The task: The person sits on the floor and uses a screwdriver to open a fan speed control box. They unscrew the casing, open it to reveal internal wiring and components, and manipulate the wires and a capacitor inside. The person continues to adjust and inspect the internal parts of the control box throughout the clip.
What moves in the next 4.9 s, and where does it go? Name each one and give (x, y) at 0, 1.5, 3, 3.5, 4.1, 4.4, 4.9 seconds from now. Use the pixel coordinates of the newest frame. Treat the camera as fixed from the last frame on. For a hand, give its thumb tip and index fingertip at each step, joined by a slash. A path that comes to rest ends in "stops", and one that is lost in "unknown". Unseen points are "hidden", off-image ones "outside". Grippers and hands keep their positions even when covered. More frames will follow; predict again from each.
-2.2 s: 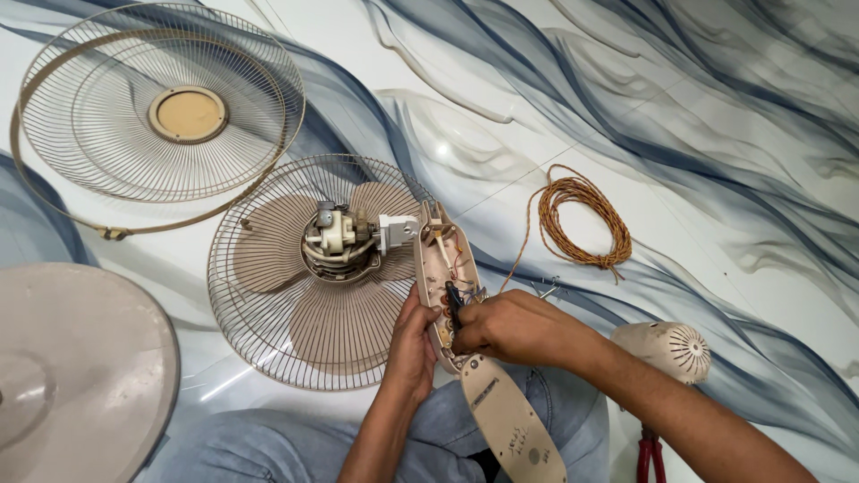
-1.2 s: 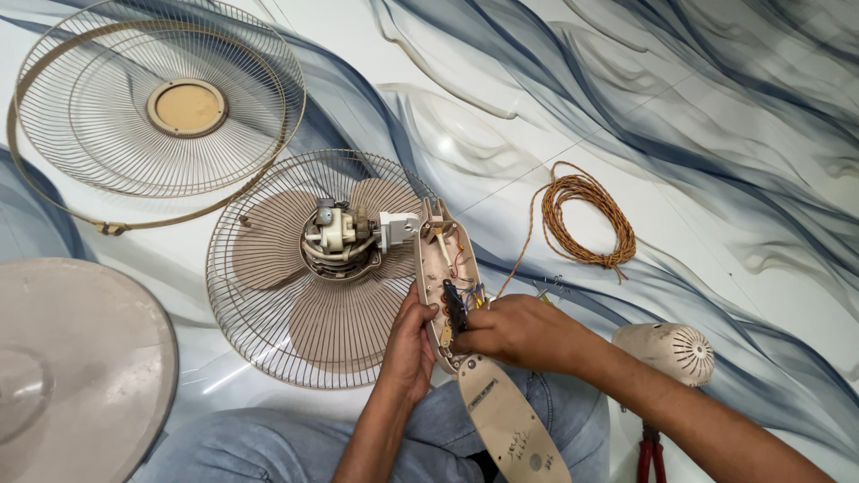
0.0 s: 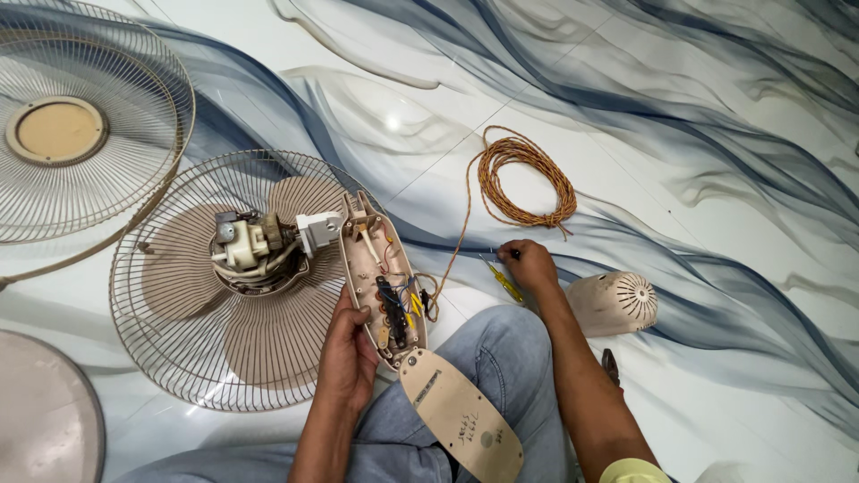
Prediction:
beige fan control box with swivel cover: (381, 279) (375, 293) (366, 356) (353, 350) (363, 345) (373, 337) (373, 337)
black push-button speed switch: (392, 310) (382, 301) (383, 293) (353, 288) (366, 286) (381, 280) (381, 279)
black-handled screwdriver: (515, 254) (406, 274) (428, 276) (408, 296) (471, 264) (442, 286) (436, 284)
left hand: (364, 315)/(364, 274) (352, 321)/(364, 285) (393, 322)/(394, 284) (348, 291)/(359, 276) (364, 284)/(371, 263) (376, 293)/(372, 256) (375, 290)/(367, 258)
right hand: (503, 254)/(503, 250) (392, 294)/(383, 272) (398, 281)/(391, 265) (389, 315)/(381, 289) (436, 275)/(429, 255) (403, 295)/(399, 281) (398, 292)/(399, 282)

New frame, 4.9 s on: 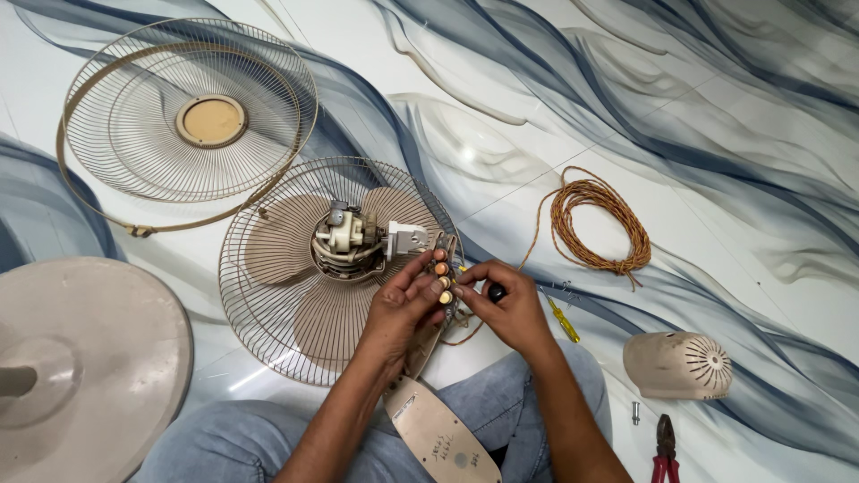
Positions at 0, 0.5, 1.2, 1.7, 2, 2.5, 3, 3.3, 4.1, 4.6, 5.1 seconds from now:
beige fan control box with swivel cover: (425, 335) (425, 335) (425, 335) (425, 335) (425, 335) (425, 335) (425, 335) (425, 335) (425, 335) (415, 349) (412, 285)
black push-button speed switch: (446, 278) (440, 272) (443, 274) (443, 279) (428, 281) (417, 284) (433, 296) (441, 297) (454, 286) (443, 288) (393, 324)
black-handled screwdriver: (495, 291) (478, 310) (497, 301) (515, 292) (535, 282) (542, 290) (522, 308) stops
left hand: (439, 285)/(436, 256) (439, 281)/(432, 251) (445, 287)/(437, 251) (440, 288)/(438, 260) (416, 290)/(428, 261) (399, 275)/(414, 263) (430, 303)/(430, 280) (442, 306)/(439, 274) (432, 315)/(444, 282) (360, 392)/(369, 358) (404, 334)/(387, 294)
right hand: (459, 292)/(462, 284) (455, 318)/(454, 305) (501, 267)/(495, 268) (502, 256)/(499, 251) (537, 245)/(539, 239) (535, 249)/(538, 244) (510, 277)/(532, 265) (508, 283)/(534, 266) (452, 313)/(466, 295) (438, 309)/(459, 305) (403, 353)/(409, 340)

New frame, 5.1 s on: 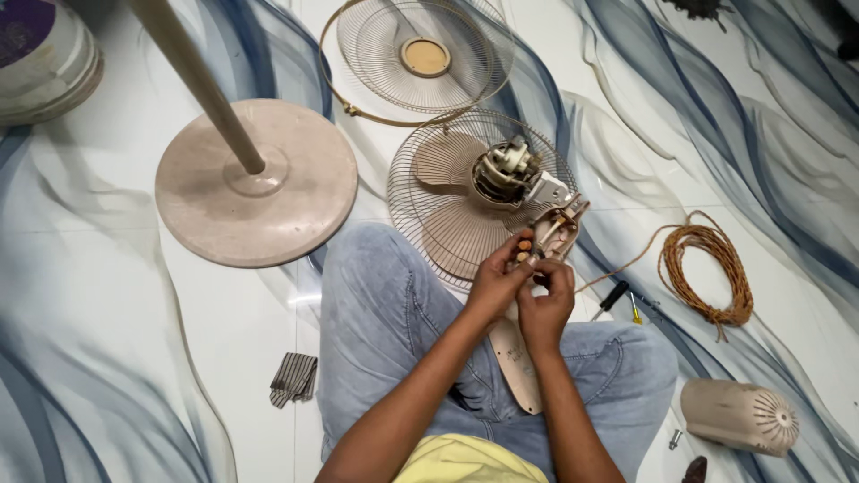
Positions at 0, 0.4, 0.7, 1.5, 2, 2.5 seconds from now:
black push-button speed switch: (526, 250) (544, 246) (546, 234) (553, 254) (580, 233) (574, 234)
small striped cloth: (294, 378) (294, 378) (312, 382) (335, 290) (664, 241) (596, 218)
left hand: (532, 260)/(529, 229) (533, 238)/(544, 232) (539, 230)/(546, 216) (551, 261)/(548, 234) (585, 248)/(585, 226) (576, 248)/(575, 229)
right hand: (523, 274)/(535, 265) (389, 330)/(384, 308) (309, 353)/(300, 360) (351, 311)/(340, 279) (657, 247)/(668, 241) (601, 255)/(592, 208)

